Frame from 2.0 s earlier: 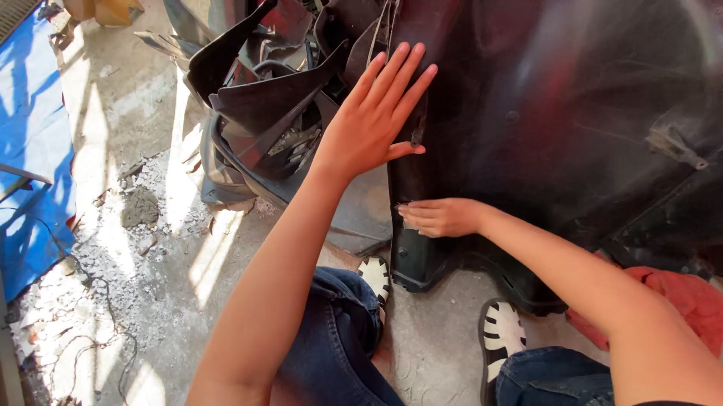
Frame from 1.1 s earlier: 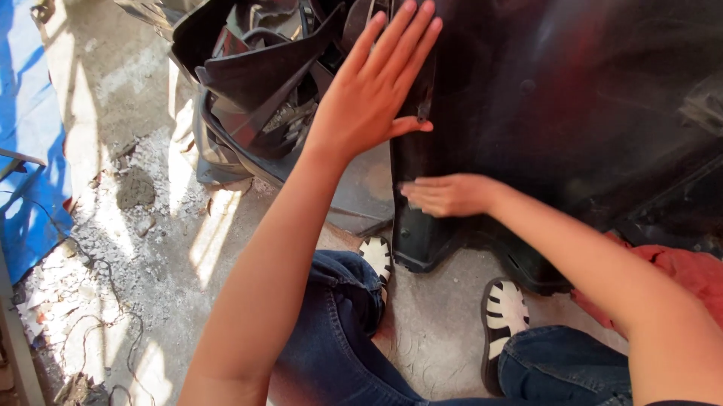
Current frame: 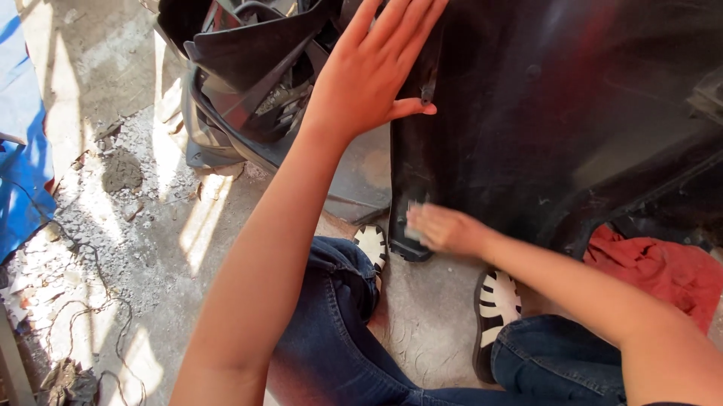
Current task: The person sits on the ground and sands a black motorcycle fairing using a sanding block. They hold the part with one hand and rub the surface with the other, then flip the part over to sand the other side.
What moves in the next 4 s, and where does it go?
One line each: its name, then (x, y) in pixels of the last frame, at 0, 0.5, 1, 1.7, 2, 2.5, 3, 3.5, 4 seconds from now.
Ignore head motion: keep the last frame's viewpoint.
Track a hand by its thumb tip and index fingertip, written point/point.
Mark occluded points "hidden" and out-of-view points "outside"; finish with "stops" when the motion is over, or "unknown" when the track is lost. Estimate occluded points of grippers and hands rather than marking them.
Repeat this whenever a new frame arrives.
black plastic motorcycle fairing: (561, 68) (568, 70) (570, 73) (576, 75) (578, 73) (582, 71) (582, 83) (585, 87) hidden
small gray sandpaper piece: (415, 223) (415, 244) (415, 217) (421, 233) (430, 202) (409, 211) (409, 204) (404, 193) (404, 201)
left hand: (431, 107)/outside (433, 107)/outside (436, 110)/outside (438, 107)/outside (438, 106)/outside (434, 110)/outside (437, 110)/(430, 4) (433, 97)/(426, 9) unknown
right hand: (419, 239)/(406, 220) (421, 262)/(408, 244) (425, 233)/(409, 221) (435, 246)/(418, 238) (434, 221)/(419, 210) (412, 222)/(404, 210) (418, 226)/(401, 210) (416, 211)/(401, 195) (414, 220)/(401, 203)

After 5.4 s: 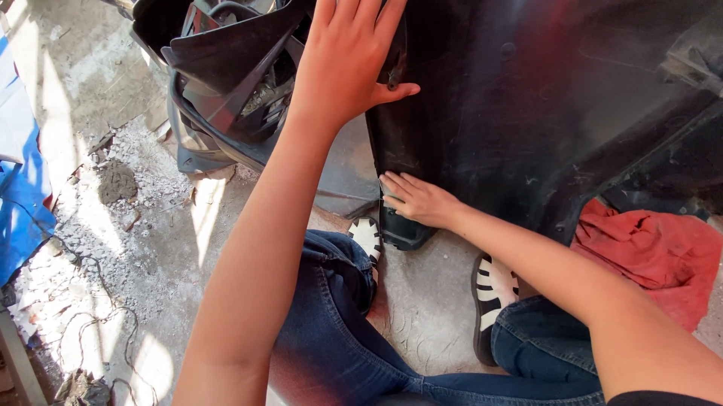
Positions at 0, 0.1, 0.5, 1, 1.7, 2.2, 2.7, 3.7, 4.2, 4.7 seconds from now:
black plastic motorcycle fairing: (542, 54) (544, 51) (545, 52) (541, 52) (537, 50) (536, 54) (535, 58) (545, 60) (562, 66) (563, 60)
small gray sandpaper piece: (389, 194) (389, 197) (391, 195) (389, 213) (403, 201) (406, 191) (400, 215) (404, 221) (408, 181) (390, 138)
right hand: (398, 209)/(385, 195) (397, 212)/(386, 198) (399, 213)/(393, 202) (393, 225)/(389, 209) (401, 227)/(395, 206) (411, 223)/(401, 201) (405, 232)/(395, 212) (417, 224)/(398, 219) (418, 191)/(402, 180) (404, 149)/(385, 138)

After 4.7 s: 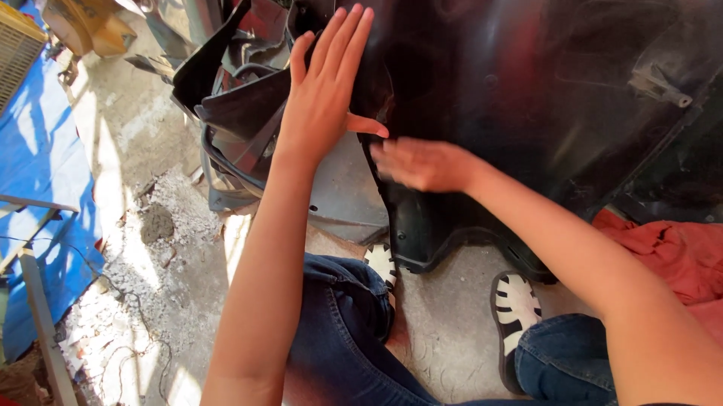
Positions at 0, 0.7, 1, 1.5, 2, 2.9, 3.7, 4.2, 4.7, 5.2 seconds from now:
black plastic motorcycle fairing: (523, 79) (525, 80) (524, 84) (525, 84) (530, 71) (523, 79) (533, 53) (520, 81) (531, 108) (540, 124)
small gray sandpaper piece: (385, 164) (403, 175) (394, 152) (405, 176) (409, 198) outside outside (355, 9) (366, 69) (362, 140)
left hand: (382, 138)/(362, 16) (383, 140)/(353, 16) (384, 140)/(352, 13) (383, 142)/(352, 15) (389, 137)/(342, 1) (365, 80)/(337, 20) (360, 65)/(317, 5) (329, 47)/(349, 49) (340, 104)/(351, 93) (271, 34)/(331, 17)
right hand: (400, 173)/(381, 164) (414, 186)/(395, 178) (405, 171)/(389, 158) (421, 192)/(399, 181) (431, 202)/(404, 200) outside (370, 6)/outside (359, 47)/(342, 21) (370, 116)/(357, 87) (350, 189)/(346, 163)

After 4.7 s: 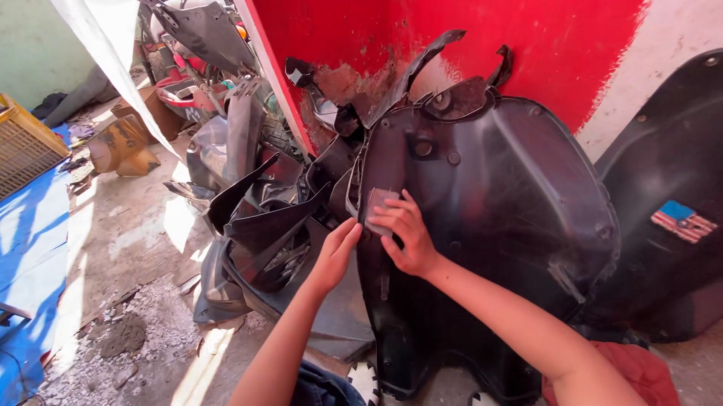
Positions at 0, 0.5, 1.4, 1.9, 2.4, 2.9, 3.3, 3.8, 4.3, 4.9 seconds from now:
small gray sandpaper piece: (382, 210) (376, 252) (359, 275) (358, 289) (367, 280) (366, 301) (371, 304) (369, 293) (372, 288) (369, 297)
left hand: (356, 228)/(362, 221) (323, 183)/(357, 177) (372, 158)/(369, 132) (385, 161)/(380, 134) (398, 169)/(390, 139) (403, 175)/(394, 142) stops
right hand: (382, 238)/(375, 220) (363, 287)/(364, 267) (369, 288)/(355, 272) (363, 305)/(347, 295) (370, 305)/(355, 295) (377, 309)/(360, 310) (381, 306)/(362, 308) (377, 298)/(357, 306) (380, 306)/(364, 299) (377, 313)/(368, 305)

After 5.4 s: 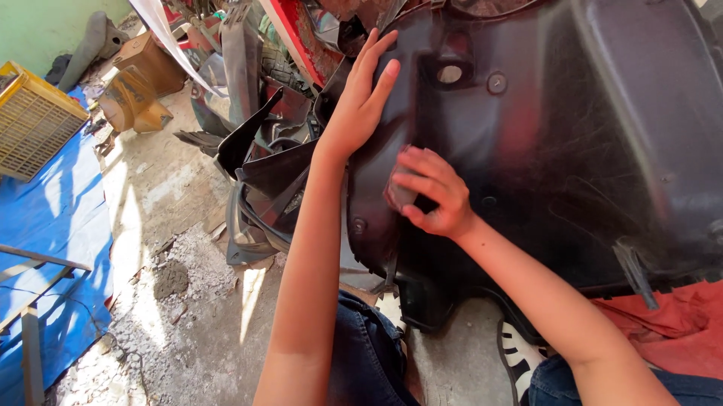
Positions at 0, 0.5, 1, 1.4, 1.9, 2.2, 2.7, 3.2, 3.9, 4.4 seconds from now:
black plastic motorcycle fairing: (522, 169) (525, 167) (531, 164) (529, 162) (529, 166) (531, 166) (536, 165) (544, 159) (548, 162) (552, 159)
small gray sandpaper piece: (401, 186) (397, 176) (381, 201) (373, 199) (372, 187) (387, 154) (379, 151) (407, 53) (402, 58) (419, 43)
left hand: (395, 67)/(392, 33) (390, 64)/(392, 32) (393, 67)/(395, 33) (394, 67)/(394, 32) (391, 68)/(396, 34) (383, 63)/(395, 35) (363, 56)/(376, 24) (372, 55)/(363, 11) (396, 87)/(363, 8) (404, 93)/(369, 7)
right hand: (395, 226)/(389, 200) (393, 199)/(389, 169) (391, 209)/(381, 178) (388, 208)/(374, 172) (381, 203)/(368, 172) (393, 168)/(381, 144) (388, 163)/(376, 143) (396, 94)/(390, 66) (399, 86)/(392, 46) (407, 77)/(404, 38)

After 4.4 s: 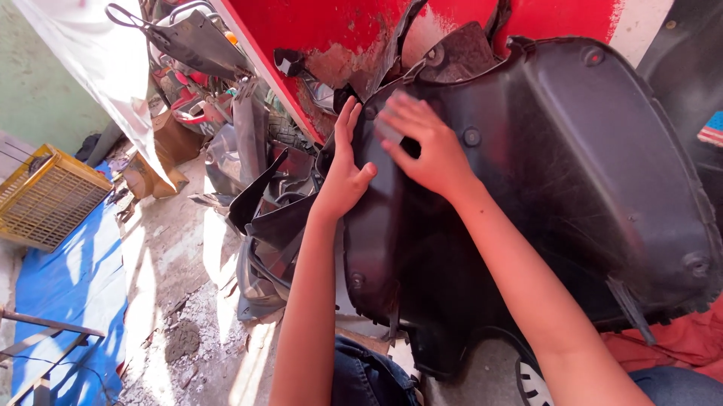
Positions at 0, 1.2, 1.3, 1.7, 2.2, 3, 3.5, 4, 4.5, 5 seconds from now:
black plastic motorcycle fairing: (513, 210) (519, 207) (523, 206) (524, 209) (518, 208) (510, 213) (497, 232) (494, 243) (497, 225) (494, 221)
small gray sandpaper piece: (391, 122) (420, 163) (417, 159) (406, 161) (402, 165) (408, 176) (420, 205) (492, 115) (479, 114) (469, 118)
left hand: (379, 164)/(348, 97) (385, 159)/(369, 104) (389, 160)/(372, 104) (389, 156)/(374, 105) (391, 161)/(373, 112) (379, 155)/(360, 111) (375, 152)/(350, 113) (403, 146)/(355, 105) (406, 147)/(356, 98) (401, 146)/(358, 95)
right hand: (384, 148)/(378, 118) (420, 171)/(425, 169) (414, 174)/(419, 164) (407, 187)/(414, 157) (411, 189)/(412, 160) (412, 198)/(410, 170) (408, 227)/(413, 177) (511, 141)/(494, 115) (469, 141)/(468, 111) (471, 141)/(462, 113)

